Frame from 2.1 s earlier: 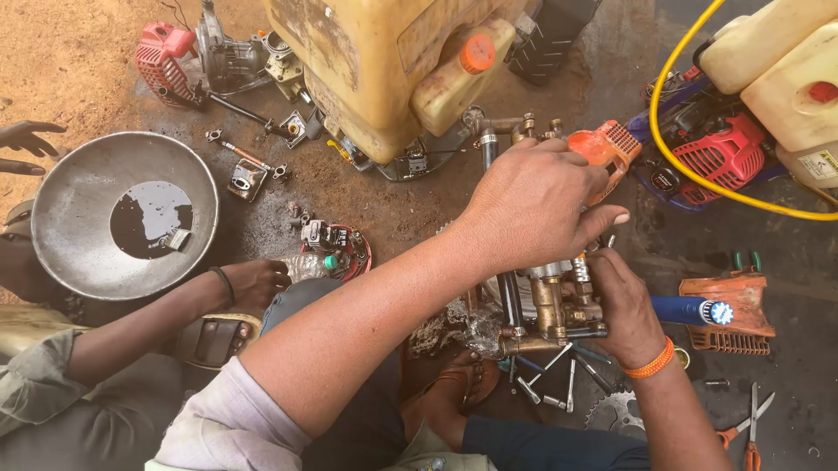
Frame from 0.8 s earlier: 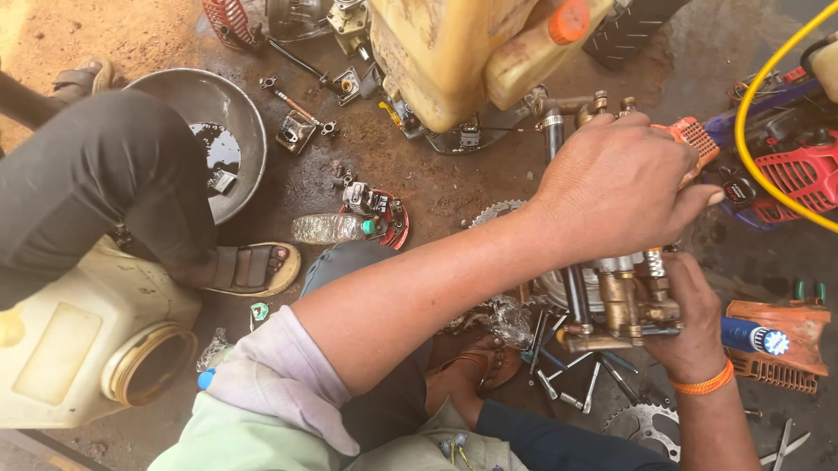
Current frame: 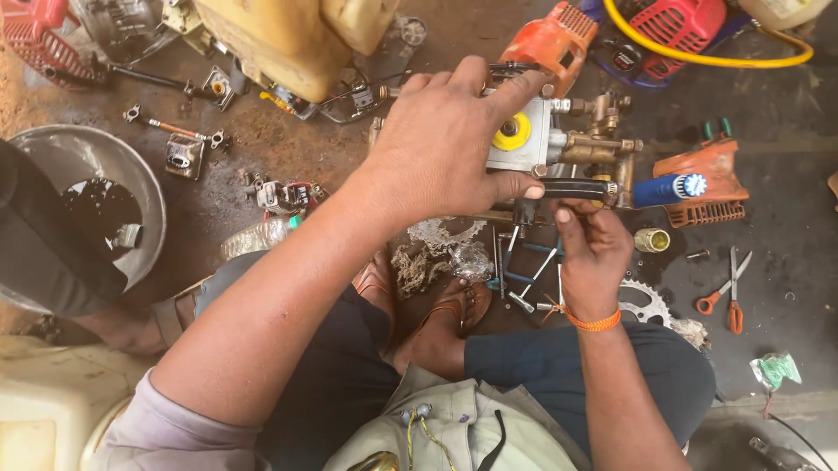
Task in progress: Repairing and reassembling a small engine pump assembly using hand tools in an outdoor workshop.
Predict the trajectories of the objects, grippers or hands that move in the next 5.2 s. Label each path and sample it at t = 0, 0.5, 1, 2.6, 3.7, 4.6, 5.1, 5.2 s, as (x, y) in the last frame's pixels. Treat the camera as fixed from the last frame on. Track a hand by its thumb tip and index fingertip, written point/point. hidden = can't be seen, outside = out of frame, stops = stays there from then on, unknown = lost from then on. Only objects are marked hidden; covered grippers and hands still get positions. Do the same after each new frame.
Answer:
engine pump assembly with yellow cap and brass fittings: (524, 150) (560, 130) (560, 134) (579, 170) (571, 149) (565, 146) stops
left hand: (529, 197)/(539, 68) (586, 181)/(562, 55) (593, 168)/(568, 55) (620, 199)/(597, 76) (603, 201)/(576, 75) (599, 200)/(572, 70) stops
right hand: (561, 210)/(564, 197) (575, 175)/(573, 167) (581, 160)/(575, 157) unknown

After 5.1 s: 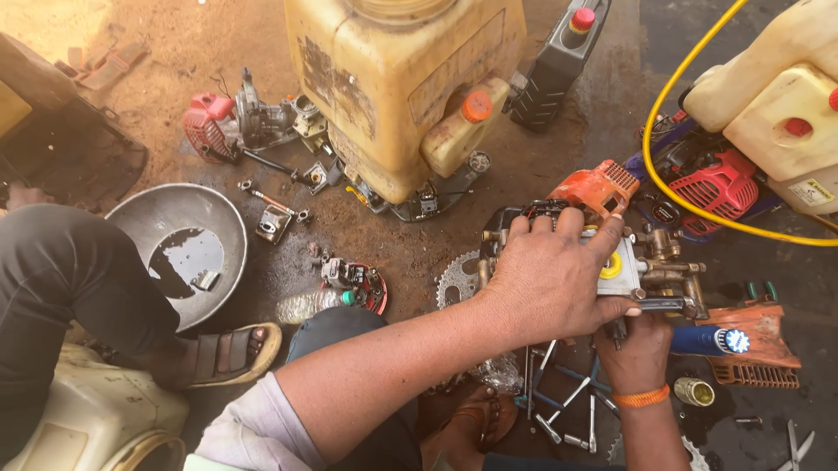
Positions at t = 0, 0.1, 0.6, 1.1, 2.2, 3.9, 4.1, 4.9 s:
engine pump assembly with yellow cap and brass fittings: (605, 275) (606, 274) (598, 271) (622, 281) (565, 292) (559, 286) (517, 249) (549, 267)
left hand: (632, 319)/(615, 218) (630, 320)/(616, 217) (616, 314)/(606, 213) (605, 334)/(614, 206) (529, 297)/(538, 241) unknown
right hand: (594, 317)/(613, 294) (596, 320)/(616, 291) (577, 325)/(589, 296) (640, 467)/(660, 470) (687, 377)/(691, 371) (550, 299)/(574, 231) (548, 296)/(576, 225) (560, 290)/(589, 224)

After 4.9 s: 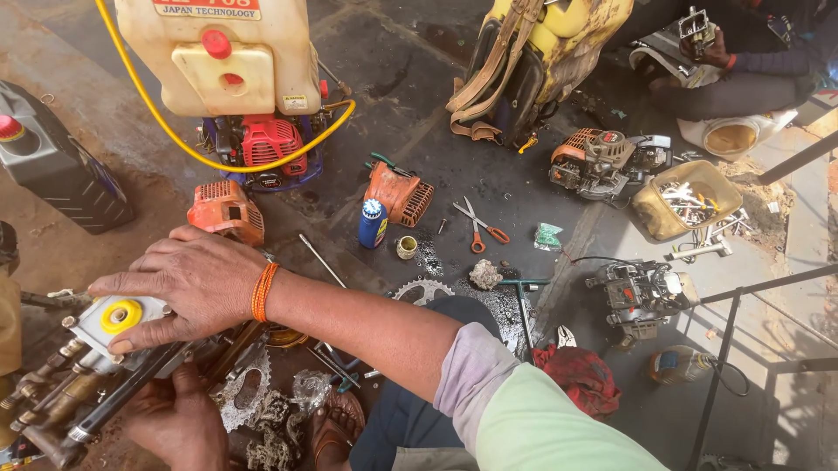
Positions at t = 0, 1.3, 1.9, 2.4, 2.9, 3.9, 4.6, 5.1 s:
engine pump assembly with yellow cap and brass fittings: (124, 343) (130, 332) (129, 332) (131, 328) (130, 330) (127, 323) stops
left hand: (185, 360)/(168, 349) (187, 355)/(162, 340) (176, 347)/(157, 340) (185, 347)/(161, 336) (179, 341)/(149, 334) (177, 339)/(158, 330) (176, 337)/(147, 327) (170, 334)/(149, 328)
right hand: (129, 354)/(93, 287) (133, 342)/(98, 279) (129, 343)/(94, 278) (133, 341)/(97, 276) (129, 340)/(97, 273) (144, 358)/(93, 267) (138, 353)/(93, 262) (138, 352)/(94, 260)

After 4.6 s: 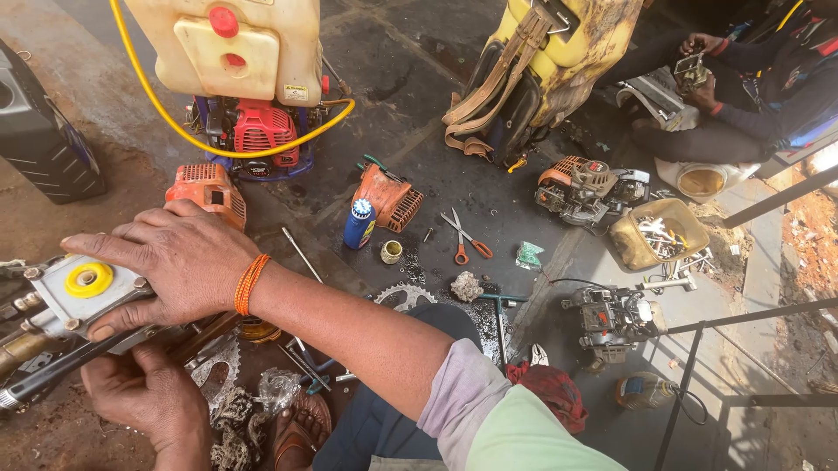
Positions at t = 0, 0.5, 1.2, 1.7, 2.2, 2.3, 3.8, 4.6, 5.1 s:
engine pump assembly with yellow cap and brass fittings: (94, 307) (92, 308) (89, 305) (93, 297) (94, 302) (96, 302) (119, 330) (103, 302) (99, 308)
left hand: (146, 327)/(115, 315) (140, 323)/(116, 315) (136, 334)/(127, 340) (128, 337)/(109, 333) (145, 327)/(118, 322) (144, 325)/(115, 321) (139, 350)/(117, 343) (136, 321)/(115, 314) (149, 327)/(113, 319)

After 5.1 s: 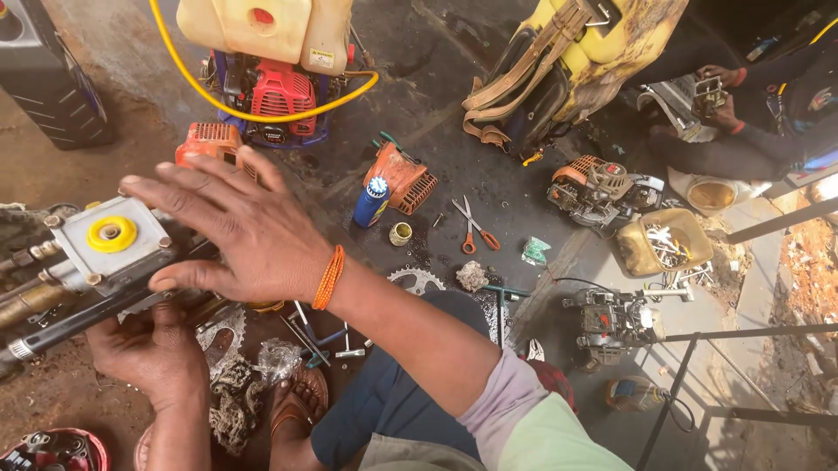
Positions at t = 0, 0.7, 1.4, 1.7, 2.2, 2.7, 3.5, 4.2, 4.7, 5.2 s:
engine pump assembly with yellow cap and brass fittings: (111, 262) (106, 260) (97, 266) (100, 265) (115, 275) (115, 275) (115, 275) (115, 275) (146, 284) (171, 261)
left hand: (163, 285)/(126, 275) (157, 295)/(133, 281) (145, 295)/(136, 281) (183, 305)/(141, 306) outside/(236, 462) (355, 408)/(332, 378) (274, 456)/(270, 435) unknown
right hand: (159, 297)/(128, 179) (178, 283)/(168, 195) (174, 286)/(161, 196) (173, 283)/(162, 194) (174, 283)/(164, 204) (169, 296)/(161, 216) (168, 296)/(161, 219) (195, 279)/(196, 214) (190, 308)/(192, 228) (290, 377)/(274, 362)

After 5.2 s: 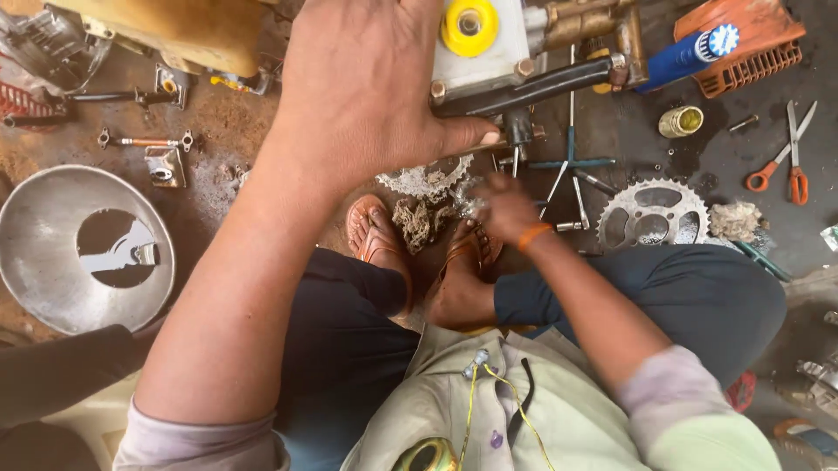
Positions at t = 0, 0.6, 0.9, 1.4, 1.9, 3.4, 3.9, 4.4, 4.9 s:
engine pump assembly with yellow cap and brass fittings: (491, 52) (487, 40) (496, 25) (511, 6) outside (513, 19) stops
crumpled clear plastic bag: (471, 199) hidden hidden hidden (530, 150) stops
left hand: (476, 134)/(440, 3) (525, 113)/outside (537, 103)/outside (547, 90)/outside (525, 52)/outside (505, 79)/outside (487, 81)/outside (506, 82)/outside (522, 88)/outside
right hand: (481, 213)/(473, 191) (471, 185)/(470, 165) (453, 207)/(452, 188) (440, 221)/(443, 203) (460, 196)/(468, 183) (424, 226)/(423, 213) (426, 230)/(420, 222) (467, 243)/(455, 221) (508, 207)/(498, 201)

